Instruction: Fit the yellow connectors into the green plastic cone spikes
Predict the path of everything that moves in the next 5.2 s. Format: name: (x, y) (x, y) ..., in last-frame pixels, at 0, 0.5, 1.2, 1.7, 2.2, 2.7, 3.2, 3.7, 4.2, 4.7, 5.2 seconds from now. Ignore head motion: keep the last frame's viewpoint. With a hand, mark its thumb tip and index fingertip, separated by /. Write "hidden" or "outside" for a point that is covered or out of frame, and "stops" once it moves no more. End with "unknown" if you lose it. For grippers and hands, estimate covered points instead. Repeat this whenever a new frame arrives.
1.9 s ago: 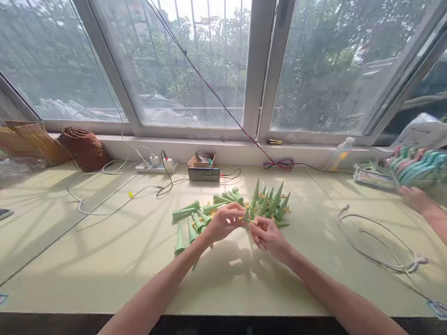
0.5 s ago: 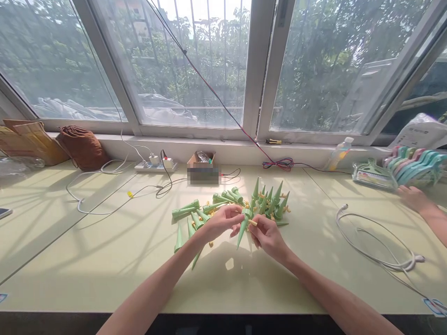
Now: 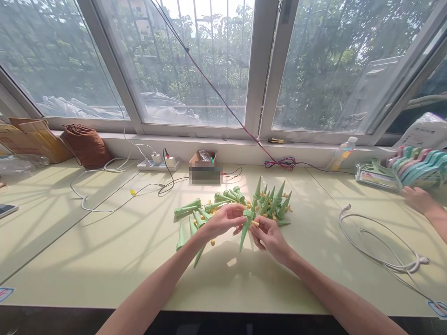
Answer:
green plastic cone spike: (246, 228) (247, 227) (246, 228) (245, 226) (241, 226) (233, 219) (238, 231) (239, 235) stops
small yellow connector: (256, 223) (255, 223) (255, 223) (254, 221) (249, 219) (242, 213) (251, 226) (251, 230) stops
left hand: (248, 218)/(248, 216) (249, 221)/(251, 214) (248, 219)/(248, 214) (248, 217)/(252, 211) (246, 215)/(247, 207) (238, 209)/(240, 203) (246, 220)/(248, 216) (250, 225)/(256, 225) stops
right hand: (251, 224)/(257, 234) (253, 223)/(257, 233) (249, 224)/(256, 234) (250, 222)/(254, 232) (248, 227)/(254, 234) (248, 227)/(251, 236) (249, 233)/(251, 223) (250, 231)/(246, 231) (250, 233)/(247, 237) (250, 232)/(248, 238) (247, 236)/(250, 229)

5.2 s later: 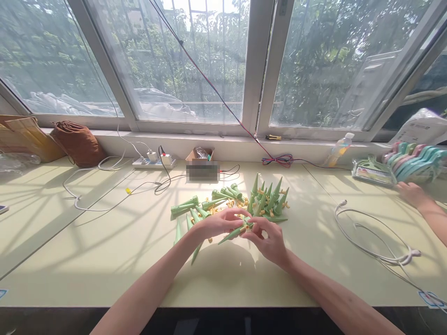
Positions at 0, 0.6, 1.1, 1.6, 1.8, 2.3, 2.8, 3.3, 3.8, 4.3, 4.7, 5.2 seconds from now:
green plastic cone spike: (235, 233) (235, 219) (228, 217) (223, 236) (222, 237) (222, 240) (221, 241) (219, 241) (220, 241) (221, 241) (222, 234) (224, 233)
small yellow connector: (248, 230) (242, 213) hidden hidden hidden hidden hidden hidden hidden hidden hidden hidden
left hand: (246, 222)/(252, 222) (242, 208)/(239, 204) (233, 208)/(231, 203) (227, 226)/(220, 228) (225, 224)/(218, 228) (223, 224)/(215, 231) (223, 221)/(218, 225) (222, 220)/(221, 226) (224, 222)/(223, 223) (222, 224)/(224, 225) (223, 221)/(229, 220) (223, 221)/(229, 219)
right hand: (244, 233)/(247, 226) (247, 233)/(247, 243) (244, 233)/(252, 246) (246, 232)/(247, 241) (240, 229)/(241, 236) (234, 218)/(231, 222) (236, 221)/(230, 222) (240, 225)/(231, 223) (236, 225)/(236, 229) (241, 220)/(240, 225) (241, 220)/(239, 219) (241, 219)/(242, 221)

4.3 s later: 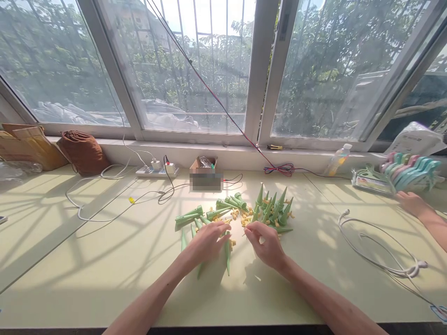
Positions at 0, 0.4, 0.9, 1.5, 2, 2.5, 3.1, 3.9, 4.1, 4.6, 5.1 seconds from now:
green plastic cone spike: (228, 252) (230, 245) (232, 243) (232, 243) (234, 245) stops
small yellow connector: hidden (244, 226) (241, 230) (241, 230) (240, 232) (240, 232) stops
left hand: (229, 234)/(230, 236) (230, 231)/(236, 230) (230, 231)/(236, 229) (229, 230)/(236, 228) (230, 233)/(237, 230) (230, 234)/(238, 230) stops
right hand: (248, 230)/(247, 235) (249, 230)/(246, 229) (249, 229)/(249, 231) (248, 230)/(249, 231) (245, 233)/(245, 233) (245, 234)/(241, 234) (245, 236)/(242, 233) (245, 235)/(243, 238) (246, 235)/(243, 239) (245, 238)/(242, 238) (244, 239)/(242, 236)

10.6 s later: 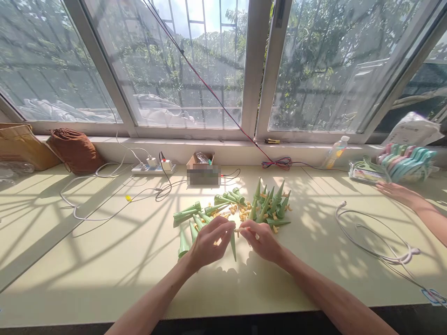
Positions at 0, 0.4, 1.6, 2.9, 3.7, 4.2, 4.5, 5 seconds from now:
green plastic cone spike: (233, 242) (233, 243) (234, 247) (234, 246) (231, 233) stops

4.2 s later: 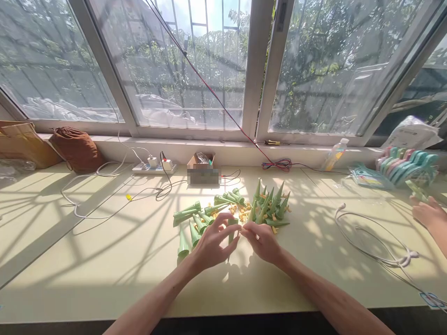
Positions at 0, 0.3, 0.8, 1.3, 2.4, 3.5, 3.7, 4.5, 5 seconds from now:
green plastic cone spike: (231, 234) (232, 232) (232, 232) (232, 230) (232, 229) (232, 229) (232, 236) (237, 224) (241, 226)
left hand: (235, 236)/(243, 229) (235, 234)/(243, 228) (234, 235)/(243, 229) (236, 234)/(244, 231) (236, 235)/(244, 230) (235, 235)/(243, 230) (232, 230)/(240, 225) (227, 222)/(230, 218) (236, 233)/(236, 227)
right hand: (244, 229)/(246, 238) (243, 232)/(241, 230) (244, 230)/(243, 232) (245, 229)/(246, 236) (245, 229)/(243, 233) (244, 230)/(244, 237) (247, 226)/(244, 230) (248, 232)/(245, 228) (256, 227)/(255, 224)

